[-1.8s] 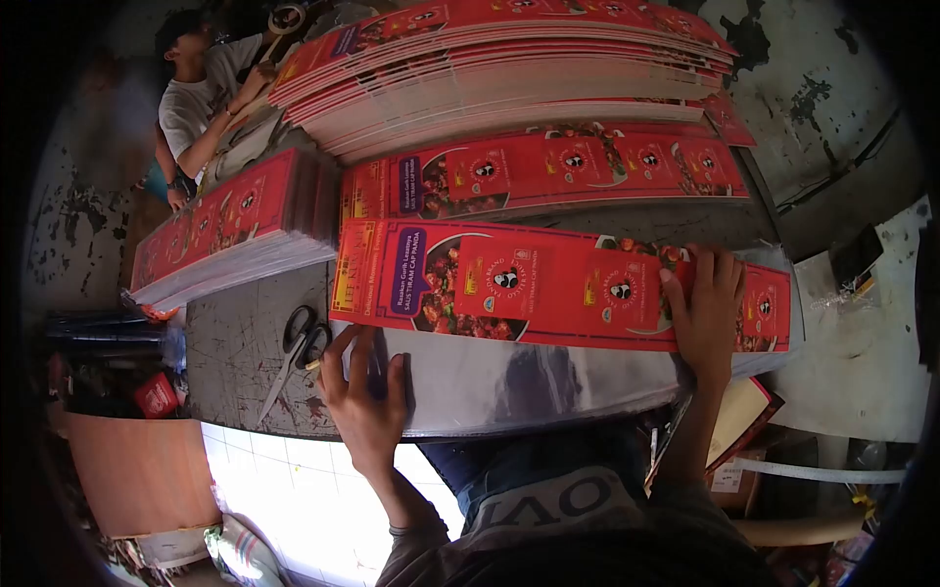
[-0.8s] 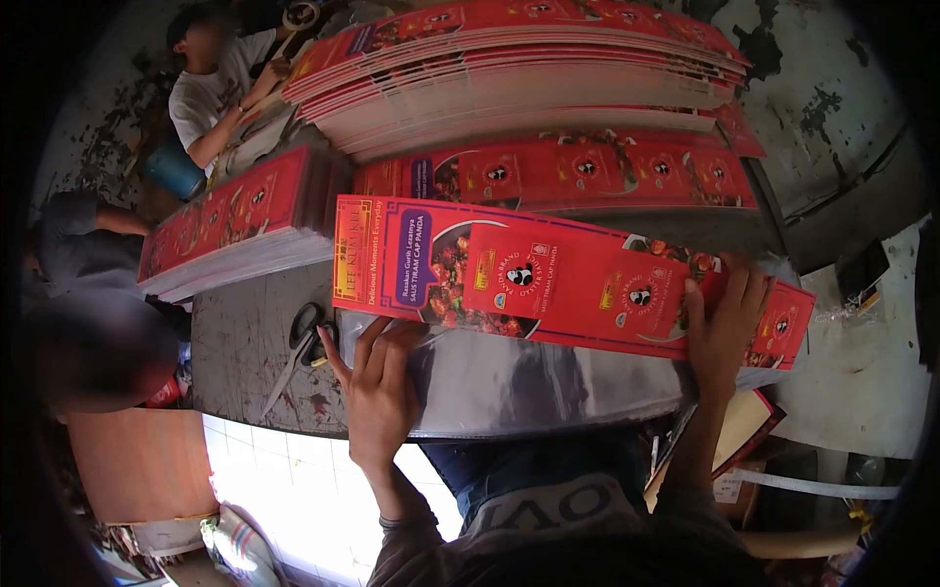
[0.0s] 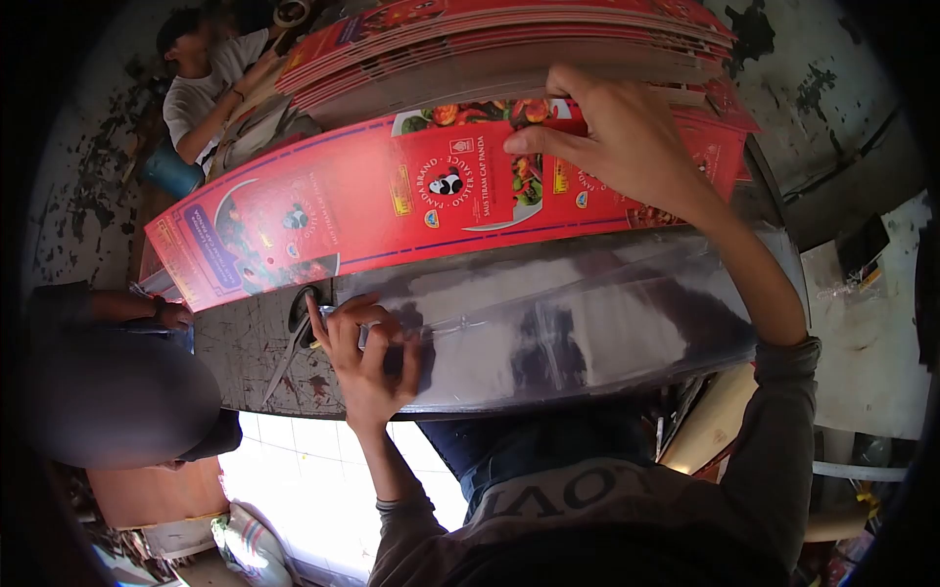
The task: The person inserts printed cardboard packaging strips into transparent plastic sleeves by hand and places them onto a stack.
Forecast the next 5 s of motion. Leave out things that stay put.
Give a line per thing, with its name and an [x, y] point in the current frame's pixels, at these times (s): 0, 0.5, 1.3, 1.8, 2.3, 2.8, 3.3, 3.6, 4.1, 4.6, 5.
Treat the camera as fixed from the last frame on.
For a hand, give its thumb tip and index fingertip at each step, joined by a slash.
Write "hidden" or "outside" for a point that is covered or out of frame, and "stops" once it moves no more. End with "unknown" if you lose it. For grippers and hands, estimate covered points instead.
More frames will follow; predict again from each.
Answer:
red printed cardboard strip: [433, 183] [516, 200] [537, 201] [537, 201] [538, 201] [456, 137] [419, 173] [540, 227] [554, 230] stops
transparent plastic sleeve: [566, 320] [562, 320] [574, 321] [567, 321] [562, 321] [566, 321] [564, 331] [554, 328] [548, 325] stops
left hand: [410, 338]/[394, 336] [368, 320]/[356, 302] [355, 313]/[347, 305] [355, 314]/[350, 305] [351, 309]/[347, 305] [341, 311]/[348, 313] [328, 315]/[337, 319] [334, 304]/[336, 302] [336, 296]/[316, 264] [327, 294]/[323, 283] [326, 294]/[324, 283]
right hand: [512, 152]/[568, 112] [644, 172]/[678, 144] outside outside [586, 184]/[593, 149] [544, 98]/[567, 99] [412, 134]/[456, 122] [612, 197]/[637, 191] [631, 209]/[658, 192] stops

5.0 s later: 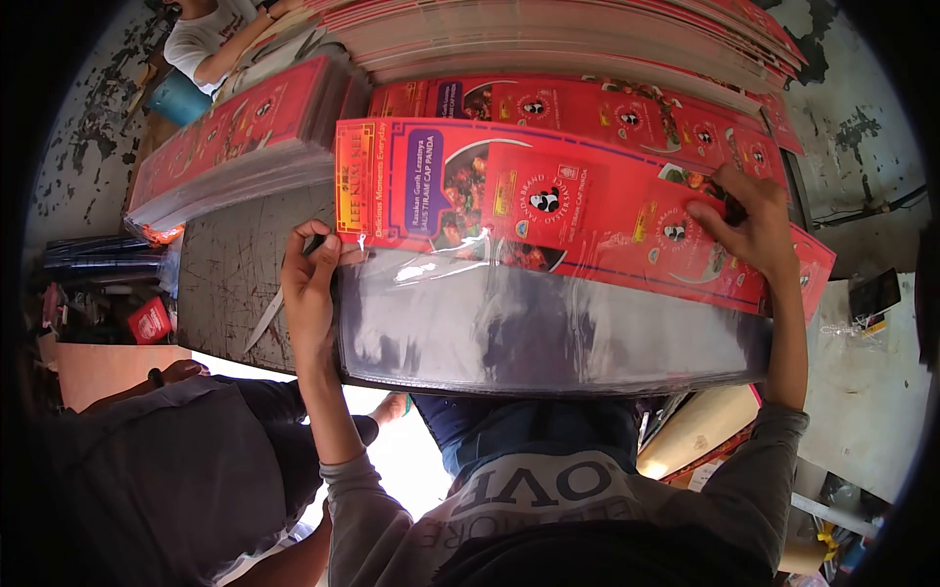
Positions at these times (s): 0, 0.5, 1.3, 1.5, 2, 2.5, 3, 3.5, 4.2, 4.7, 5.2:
red printed cardboard strip: [602, 213] [598, 226] [597, 265] [602, 264] [614, 270] stops
transparent plastic sleeve: [573, 310] [574, 307] [580, 308] [585, 305] [603, 313] [598, 311] [596, 310] [600, 306] stops
left hand: [329, 239]/[329, 227] [331, 235]/[327, 221] [329, 230]/[335, 220] [331, 228]/[337, 218] [385, 246]/[370, 209] [386, 247]/[379, 213] [386, 246]/[377, 215] [383, 246]/[377, 216] [381, 249]/[377, 218] stops
right hand: [689, 210]/[718, 195] [680, 216]/[696, 195] [669, 231]/[674, 217] [675, 223]/[695, 219] [788, 279]/[802, 243] stops

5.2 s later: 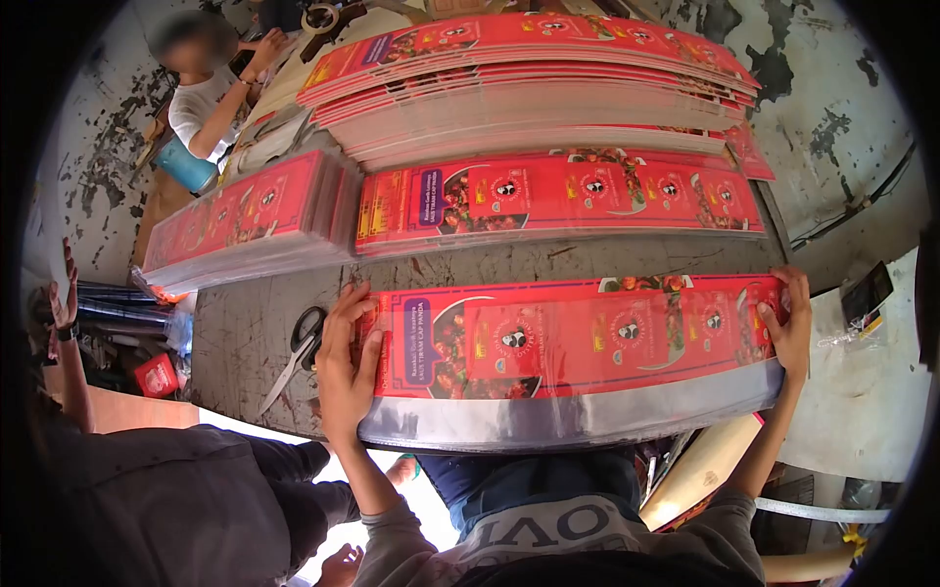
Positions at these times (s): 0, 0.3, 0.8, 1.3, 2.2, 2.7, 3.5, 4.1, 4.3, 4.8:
right hand: [764, 304]/[776, 273] [771, 297]/[777, 273] [772, 298]/[777, 274] [771, 297]/[776, 273] [772, 296]/[775, 273] [783, 168]/[775, 244] [686, 43]/[716, 117] [740, 284]/[749, 263] [749, 304]/[760, 271] [748, 305]/[766, 279]

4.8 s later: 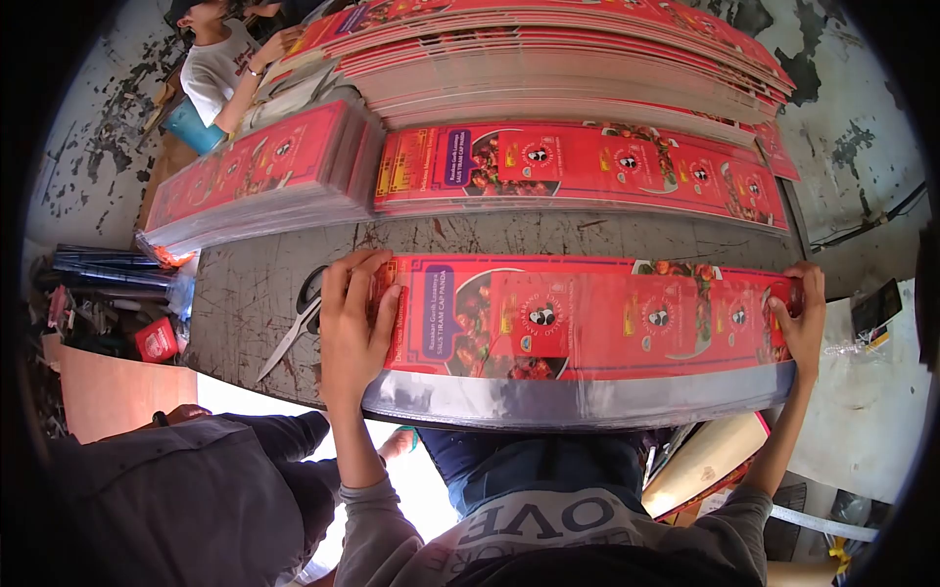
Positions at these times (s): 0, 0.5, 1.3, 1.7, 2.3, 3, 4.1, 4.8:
red printed cardboard strip: [605, 317] [605, 324] [603, 327] [607, 332] [604, 331] [604, 333] [602, 354] [601, 354]
left hand: [392, 286]/[385, 257] [395, 293]/[389, 264] [389, 286]/[389, 265] [391, 289]/[386, 268] [387, 293]/[386, 270] [393, 292]/[384, 278] [388, 287]/[380, 281] [398, 293]/[388, 290]
right hand: [771, 300]/[790, 275] [779, 306]/[793, 280] [780, 303]/[796, 280] [782, 303]/[799, 282] [778, 304]/[798, 282] [787, 299]/[801, 287] [786, 293]/[800, 297] [792, 292]/[798, 291]

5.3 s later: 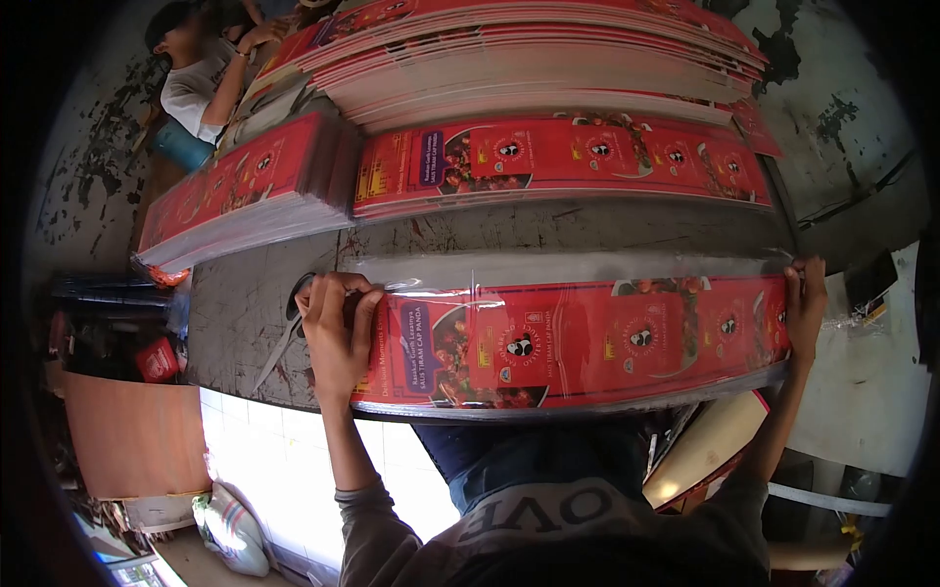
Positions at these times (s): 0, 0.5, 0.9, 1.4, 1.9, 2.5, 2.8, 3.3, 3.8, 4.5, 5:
red printed cardboard strip: [585, 343] [590, 349] [590, 336] [557, 158] [556, 152] [550, 147] [536, 151] stops
transparent plastic sleeve: [585, 332] [590, 343] [590, 325] [557, 154] [556, 149] [550, 144] [536, 148] stops
red printed cardboard strip: outside outside outside outside outside outside outside outside [578, 231] [564, 300] [565, 302]
left hand: [374, 293]/[363, 292] [331, 321]/[308, 296] [300, 312]/[293, 299] [424, 210]/[424, 167] [401, 209]/[433, 171] [402, 210]/[432, 170] [398, 210]/[432, 171] [408, 207]/[429, 172] [276, 301]/[305, 266] [323, 355]/[326, 317] [324, 360]/[327, 317]
right hand: [792, 267]/[796, 268] [824, 278]/[832, 264] [832, 271]/[834, 255] [744, 151]/[749, 142] [742, 154]/[751, 155] [742, 109]/[755, 96] [606, 4]/outside [639, 33]/[612, 1] [763, 275]/[754, 243] [756, 317]/[797, 274] [753, 314]/[792, 273]

